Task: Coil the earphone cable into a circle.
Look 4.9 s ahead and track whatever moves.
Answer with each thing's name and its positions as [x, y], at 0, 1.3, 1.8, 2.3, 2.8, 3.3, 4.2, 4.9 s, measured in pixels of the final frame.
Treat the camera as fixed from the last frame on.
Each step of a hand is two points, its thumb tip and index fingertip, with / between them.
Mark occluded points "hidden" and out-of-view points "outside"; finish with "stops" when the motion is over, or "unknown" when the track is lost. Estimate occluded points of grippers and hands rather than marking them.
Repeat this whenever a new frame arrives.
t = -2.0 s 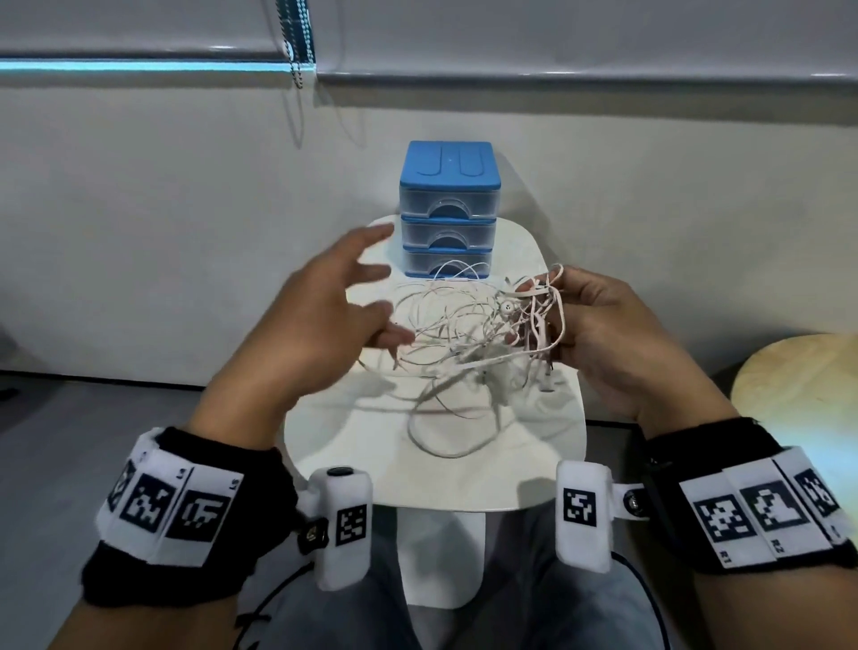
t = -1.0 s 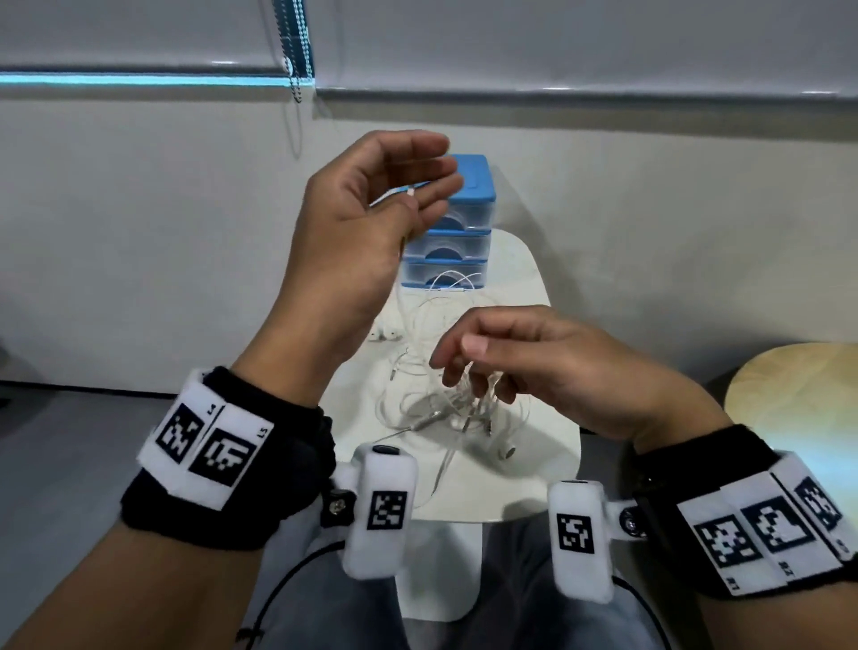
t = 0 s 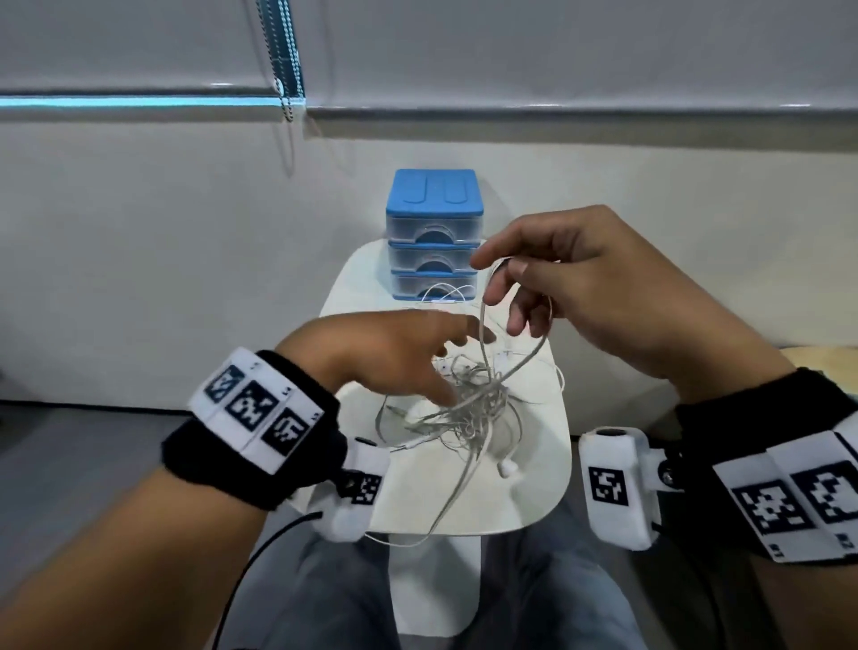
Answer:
tangled white earphone cable: [472, 399] [399, 342] [428, 391] [430, 407] [431, 420] [430, 423] [446, 416] [437, 390]
left hand: [454, 399]/[491, 346] [418, 300]/[408, 278] [451, 364]/[436, 346] [465, 407]/[451, 365] [442, 367]/[439, 352] [416, 362]/[425, 347] [416, 362]/[463, 355] [459, 336]/[460, 345]
right hand: [520, 267]/[485, 270] [521, 265]/[534, 295] [477, 346]/[481, 344] [464, 359]/[468, 369] [470, 334]/[471, 335] [446, 383]/[449, 398] [460, 363]/[458, 359] [529, 352]/[502, 320]

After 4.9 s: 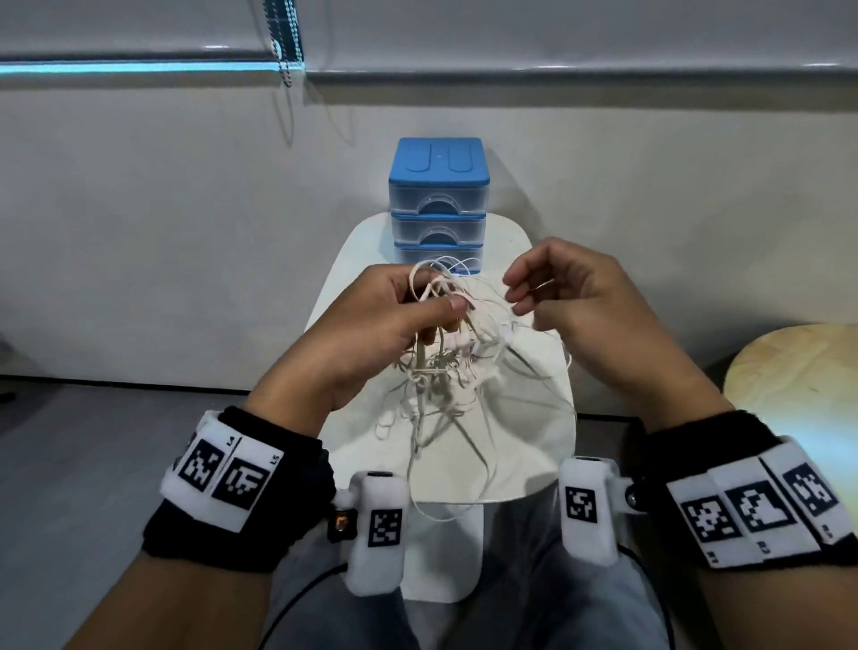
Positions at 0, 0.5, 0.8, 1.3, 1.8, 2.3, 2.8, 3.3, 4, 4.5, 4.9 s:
tangled white earphone cable: [440, 359] [424, 343] [430, 348] [434, 342] [436, 359] [436, 368] [434, 384] [473, 401] [408, 367] [370, 378] [338, 365]
left hand: [463, 305]/[463, 313] [410, 283]/[441, 280] [411, 303]/[453, 287] [446, 294]/[455, 282] [447, 302]/[464, 309] [461, 310]/[456, 324] [467, 331]/[461, 338] [533, 345]/[520, 367] [414, 326]/[425, 315] [386, 321]/[383, 313] [336, 286]/[359, 285]
right hand: [534, 322]/[507, 289] [506, 294]/[502, 304] [489, 315]/[476, 309] [472, 293]/[467, 298] [503, 257]/[496, 259] [457, 307]/[473, 315] [527, 213]/[534, 226] [489, 192]/[494, 210] [527, 195]/[522, 216] outside [526, 231]/[569, 209]

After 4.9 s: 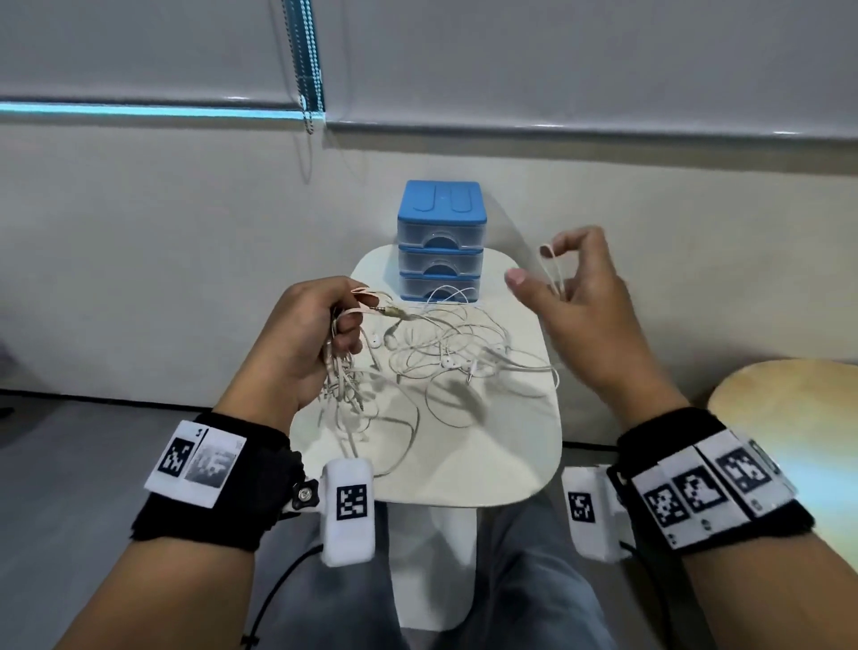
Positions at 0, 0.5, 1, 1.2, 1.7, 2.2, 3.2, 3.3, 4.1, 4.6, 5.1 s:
tangled white earphone cable: [351, 375] [366, 378] [384, 404] [371, 399] [397, 399] [401, 395] [433, 413] [435, 415] [435, 417] [424, 414] [440, 401]
left hand: [351, 307]/[372, 307] [360, 315]/[383, 313] [425, 331]/[429, 352] [400, 319]/[404, 339] [420, 323]/[430, 333] [425, 331]/[440, 324] [450, 366]/[454, 347] [449, 366]/[453, 348] [432, 383]/[439, 348] [426, 355]/[419, 330] [426, 341]/[441, 311]
right hand: [515, 266]/[551, 248] [427, 339]/[442, 349] [463, 319]/[470, 328] [574, 285]/[577, 291] [544, 351]/[542, 333] [440, 350]/[443, 372] [472, 348]/[478, 365] [466, 358]/[473, 371] [451, 355]/[454, 361] [421, 339]/[420, 344] [450, 337]/[456, 345]

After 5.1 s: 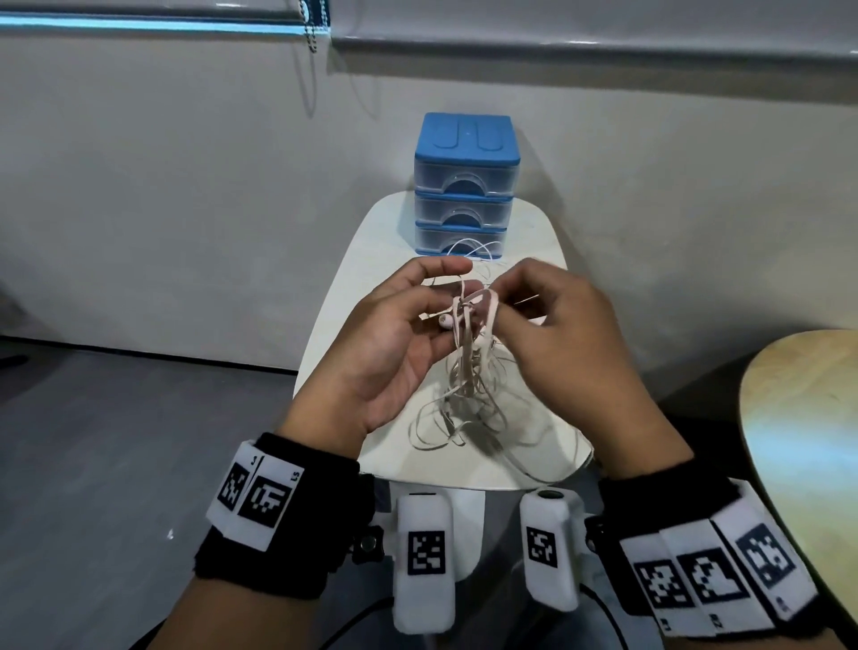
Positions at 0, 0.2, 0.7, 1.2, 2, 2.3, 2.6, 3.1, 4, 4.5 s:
tangled white earphone cable: [466, 375] [469, 376] [472, 371] [481, 319] [473, 304] [460, 302] [440, 319] [438, 342] [425, 350] [433, 335]
left hand: [452, 305]/[470, 270] [467, 316]/[475, 274] [463, 304]/[486, 263] [488, 263]/[516, 213] [497, 239]/[507, 258] [473, 206]/[488, 244] [481, 224]/[483, 264] [477, 281]/[478, 292] [463, 279]/[459, 308] [472, 254]/[461, 271]
right hand: [481, 301]/[488, 310] [529, 260]/[532, 259] [466, 309]/[490, 324] [497, 229]/[499, 245] [575, 43]/[502, 38] [527, 179]/[524, 164] [472, 245]/[455, 221] outside outside/[829, 44] [483, 220]/[505, 261]

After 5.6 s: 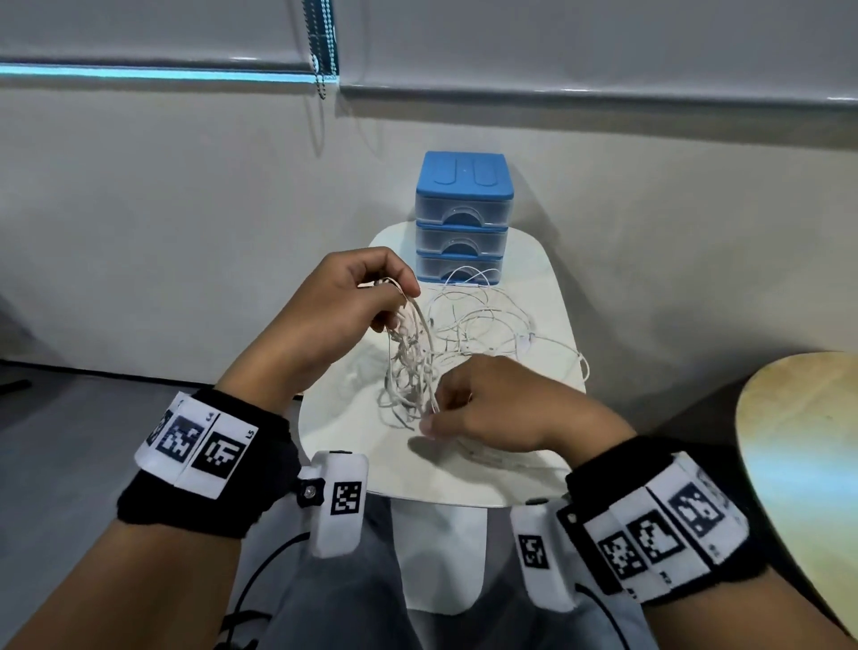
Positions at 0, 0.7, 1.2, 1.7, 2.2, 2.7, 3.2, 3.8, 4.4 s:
tangled white earphone cable: [410, 362] [446, 372] [449, 383] [433, 380] [439, 408] [448, 418] [446, 420] [456, 411] [470, 393]
left hand: [394, 301]/[412, 300] [398, 302]/[395, 282] [476, 354]/[473, 354] [447, 343]/[436, 337] [447, 374]/[443, 380] [461, 374]/[450, 379] [454, 354]/[451, 370] [492, 365]/[486, 377] [469, 347]/[478, 333]
right hand: [418, 428]/[445, 428] [510, 346]/[515, 366] [549, 339]/[545, 361] [523, 338]/[521, 355] [518, 367]/[519, 378] [502, 370]/[500, 379] [486, 414]/[495, 431] [479, 365]/[487, 357] [476, 321]/[501, 334]

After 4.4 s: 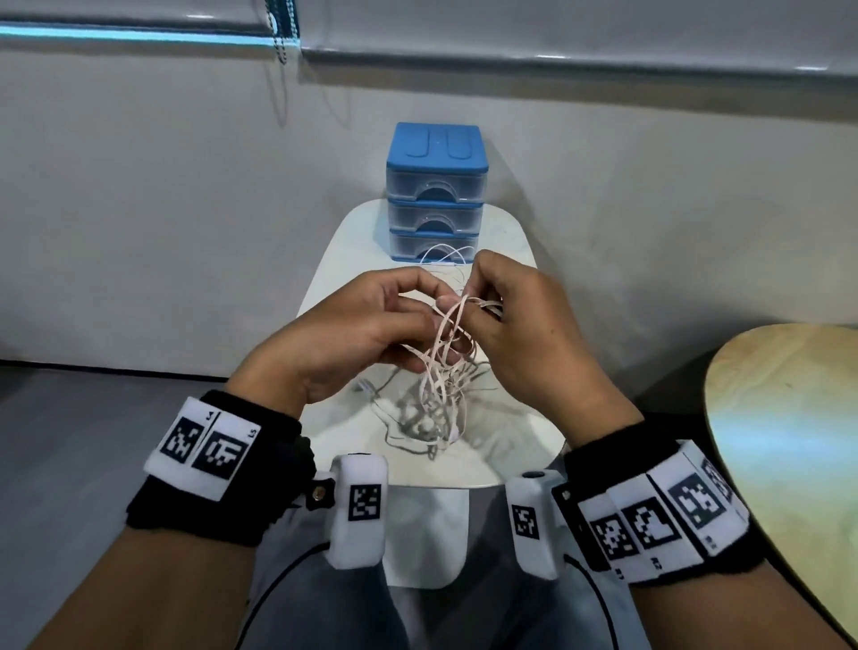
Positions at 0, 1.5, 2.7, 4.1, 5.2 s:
tangled white earphone cable: [445, 375] [422, 362] [442, 339] [456, 381] [459, 379]
left hand: [443, 328]/[452, 313] [413, 266]/[413, 280] [470, 180]/[479, 189] [477, 336]/[472, 344] [478, 265]/[472, 287]
right hand: [450, 301]/[475, 313] [469, 324]/[485, 333] [473, 267]/[480, 304] [775, 4]/[709, 59] [466, 307]/[466, 297]

